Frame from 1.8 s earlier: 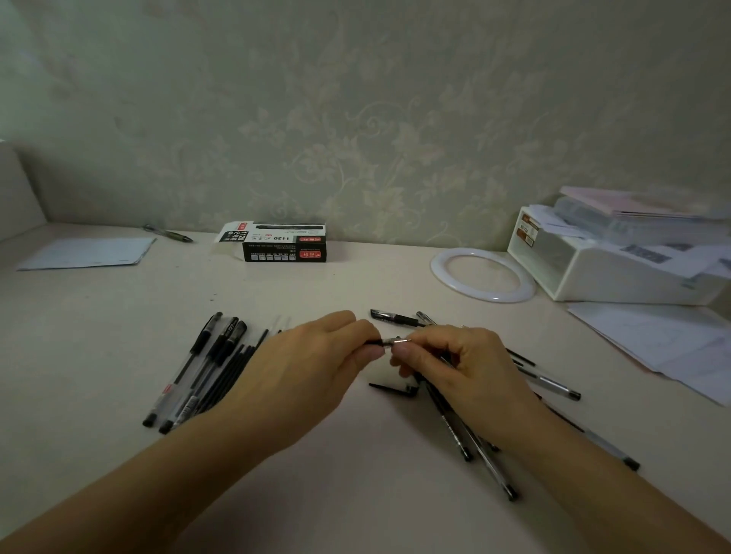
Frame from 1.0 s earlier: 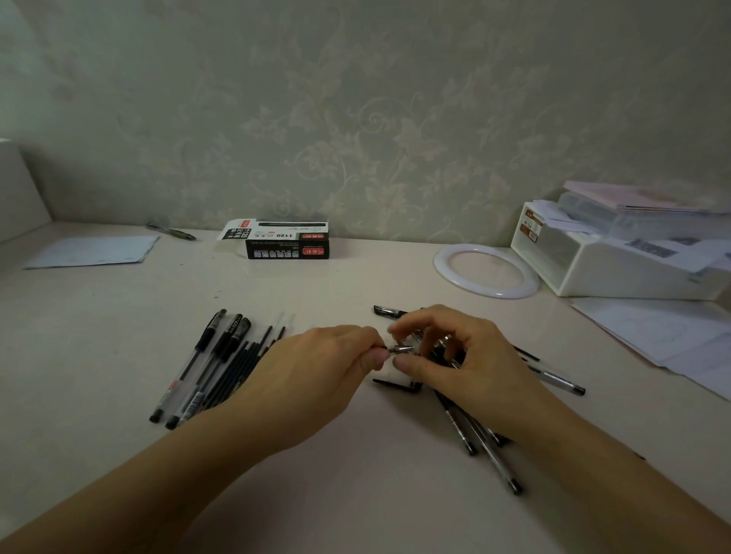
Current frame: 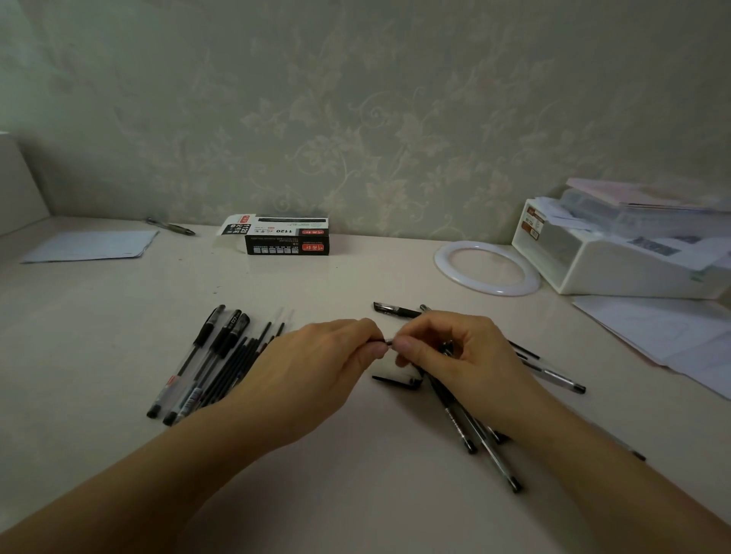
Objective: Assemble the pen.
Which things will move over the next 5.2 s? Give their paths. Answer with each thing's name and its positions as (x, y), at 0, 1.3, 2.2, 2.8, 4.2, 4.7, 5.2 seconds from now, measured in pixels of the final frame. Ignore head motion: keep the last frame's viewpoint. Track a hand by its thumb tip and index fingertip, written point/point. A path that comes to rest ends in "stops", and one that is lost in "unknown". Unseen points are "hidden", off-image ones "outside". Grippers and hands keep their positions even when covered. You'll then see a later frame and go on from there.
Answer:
clear pen with black grip: (378, 342) (359, 329) (310, 318) (295, 343) (370, 324) (375, 328) (374, 329)
silver pen tip cone: (393, 343) hidden (398, 365) stops
thin black ink refill: hidden (385, 319) (469, 284) (471, 324) hidden hidden hidden
left hand: (386, 343)/(381, 351) (362, 324)/(379, 317) (322, 312)/(319, 317) (307, 350)/(285, 358) (369, 322)/(390, 319) (375, 326)/(397, 321) (375, 326)/(397, 323)
right hand: (393, 341)/(390, 347) (390, 360)/(388, 351) (481, 292)/(475, 295) (485, 320)/(477, 328) (446, 287)/(434, 294) (437, 293)/(426, 299) (435, 294)/(425, 302)

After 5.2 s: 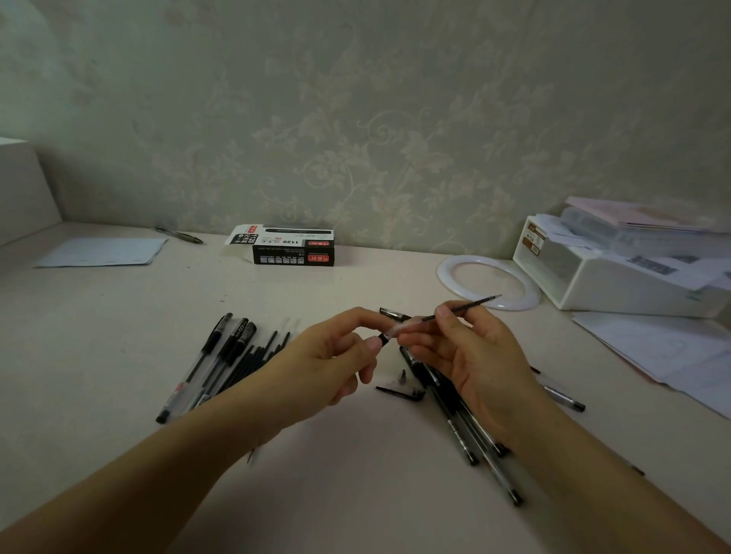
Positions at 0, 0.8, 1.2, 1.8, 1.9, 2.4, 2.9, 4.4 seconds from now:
clear pen with black grip: (380, 340) (367, 322) (365, 344) (352, 361) (352, 360) (358, 359) (359, 359) (258, 308)
silver pen tip cone: (402, 377) (402, 377) (398, 367) (393, 352) (393, 351) (394, 354) (398, 351) (272, 299)
thin black ink refill: (445, 313) (384, 306) (382, 333) hidden hidden hidden hidden hidden
left hand: (380, 337)/(402, 335) (366, 321)/(385, 306) (368, 338)/(390, 333) (382, 355)/(386, 352) (383, 357)/(387, 356) (386, 359)/(392, 357) (389, 359)/(394, 356) (260, 303)/(258, 308)
right hand: (439, 307)/(429, 315) (408, 366)/(386, 356) (404, 356)/(392, 355) (396, 351)/(389, 342) (397, 350)/(391, 343) (392, 351)/(393, 353) (398, 341)/(401, 366) (385, 401)/(401, 384)

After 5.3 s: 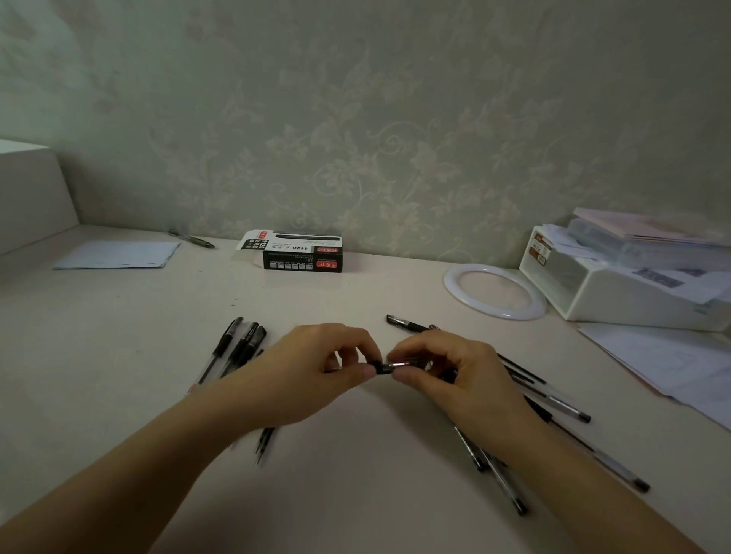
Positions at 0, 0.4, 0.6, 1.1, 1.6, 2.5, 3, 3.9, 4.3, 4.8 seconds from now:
clear pen with black grip: (371, 367) (366, 357) (315, 311) (199, 375) (203, 366) stops
pen cap with black clip: (401, 366) (404, 356) (336, 301) (230, 324) stops
clear pen with black grip: (467, 444) (467, 444) (467, 444) (467, 444) (433, 395) (430, 368) (381, 351) (343, 326) (362, 359) (388, 365)
pen cap with black clip: (413, 359) (413, 359) (413, 359) (413, 359) (397, 366) (395, 341) (418, 332) (414, 355) (395, 384) (397, 381)
silver pen tip cone: hidden hidden hidden hidden hidden hidden hidden (359, 309) (387, 352) (407, 361)
left hand: (375, 363)/(383, 365) (387, 352)/(392, 354) (318, 306)/(322, 307) (219, 329)/(204, 338) (332, 325)/(321, 331) (383, 358)/(362, 377) (392, 355)/(390, 372) (352, 319)/(334, 328) (373, 358)/(369, 358) (382, 354)/(389, 376)
right hand: (394, 372)/(387, 362) (393, 362)/(386, 347) (400, 350)/(406, 312) (420, 365)/(444, 378) (400, 380)/(419, 375) (399, 352)/(409, 362) (399, 335)/(394, 341) (409, 360)/(409, 355) (384, 384)/(388, 369) (397, 366)/(394, 356)

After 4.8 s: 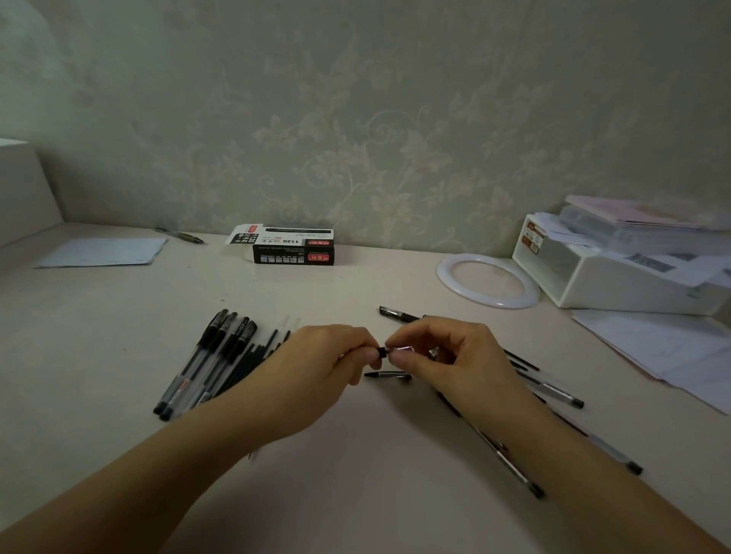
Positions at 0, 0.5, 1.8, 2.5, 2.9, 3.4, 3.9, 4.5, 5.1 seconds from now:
clear pen with black grip: (375, 353) (373, 351) (368, 328) (363, 333) (268, 321) (277, 351) (286, 345) (325, 383) (331, 380)
silver pen tip cone: (399, 351) (387, 349) (391, 385) stops
thin black ink refill: hidden hidden (382, 316) (488, 318) (469, 327) hidden hidden hidden hidden
thin black ink refill: hidden hidden hidden hidden (269, 410) (269, 410) (279, 399) (414, 314) (443, 311)
left hand: (374, 344)/(381, 367) (375, 346)/(384, 361) (365, 331)/(390, 314) (366, 335)/(383, 306) (283, 318)/(268, 329) (295, 362)/(263, 357) (293, 337)/(268, 354) (368, 325)/(385, 337) (374, 330)/(404, 330)
right hand: (389, 356)/(386, 347) (386, 347)/(384, 334) (394, 335)/(388, 336) (513, 272)/(498, 273) (476, 326)/(469, 328) (463, 318)/(459, 315) (415, 336)/(408, 330) (414, 313)/(404, 311) (451, 301)/(435, 309)

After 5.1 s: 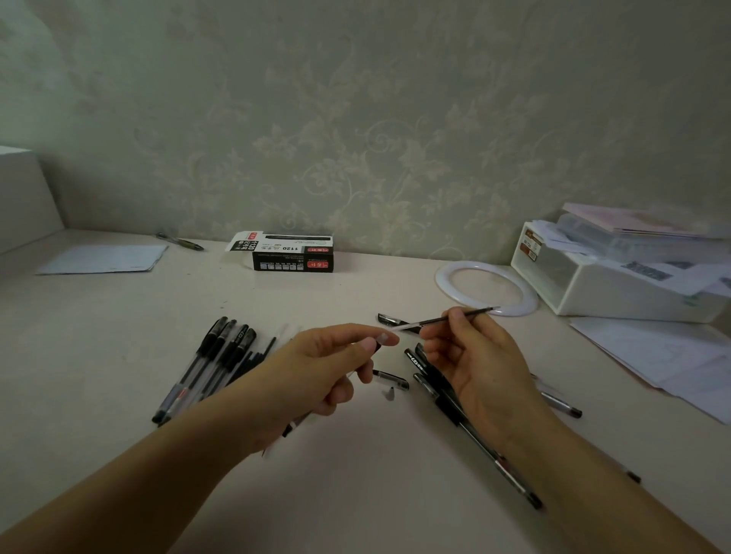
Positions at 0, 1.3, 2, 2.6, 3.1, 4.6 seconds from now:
clear pen with black grip: (329, 390) (333, 370) (370, 370) (371, 369) (371, 374) (344, 357)
silver pen tip cone: (389, 394) (389, 394) (391, 359) (390, 360) (392, 374) (382, 343)
thin black ink refill: (441, 320) (383, 319) hidden hidden hidden hidden
left hand: (373, 339)/(402, 339) (369, 328)/(385, 318) (378, 361)/(393, 362) (379, 359)/(392, 358) (388, 373)/(390, 372) (367, 352)/(374, 351)
right hand: (449, 310)/(434, 317) (379, 371)/(387, 359) (395, 356)/(388, 352) (394, 360)/(389, 350) (392, 351)/(395, 383) (400, 342)/(394, 357)

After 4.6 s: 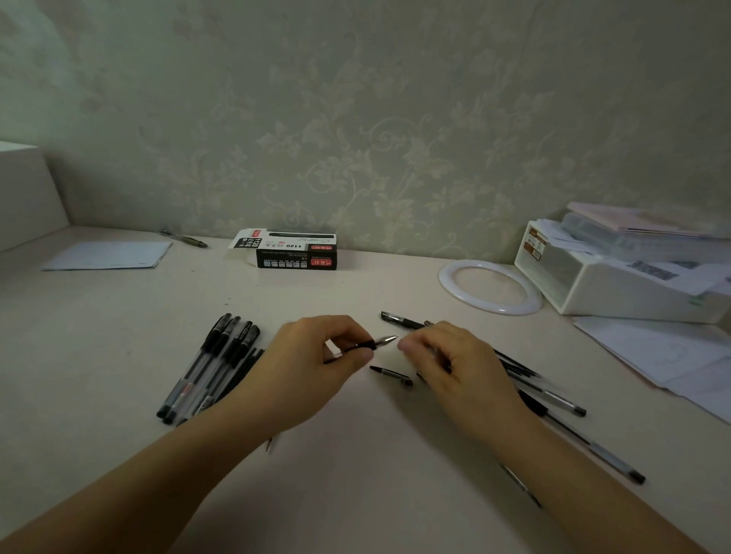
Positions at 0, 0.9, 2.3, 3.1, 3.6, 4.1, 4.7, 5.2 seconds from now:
clear pen with black grip: (348, 353) (345, 360) (285, 292) (218, 343) (179, 373) stops
pen cap with black clip: (393, 375) (413, 350) (305, 281) (242, 311) (208, 327) stops
silver pen tip cone: (386, 340) (381, 357) hidden hidden hidden hidden hidden hidden
clear pen with black grip: (513, 477) (513, 477) (513, 477) (475, 431) (414, 339) (390, 350) (383, 342) (373, 345)
pen cap with black clip: (430, 384) (430, 384) (430, 384) (423, 383) (427, 324) (416, 348) (423, 339) (400, 379)
left hand: (371, 349)/(378, 348) (366, 358)/(376, 359) (288, 290)/(284, 294) (273, 299)/(258, 295) (407, 339)/(403, 354) (401, 356)/(389, 370) (405, 349)/(363, 366) (384, 351)/(374, 354)
right hand: (404, 339)/(398, 355) (403, 354)/(396, 350) (421, 343)/(421, 328) (414, 378)/(431, 387) (418, 324)/(410, 340) (398, 348)/(395, 362) (415, 337)/(410, 347) (398, 385)/(394, 381)

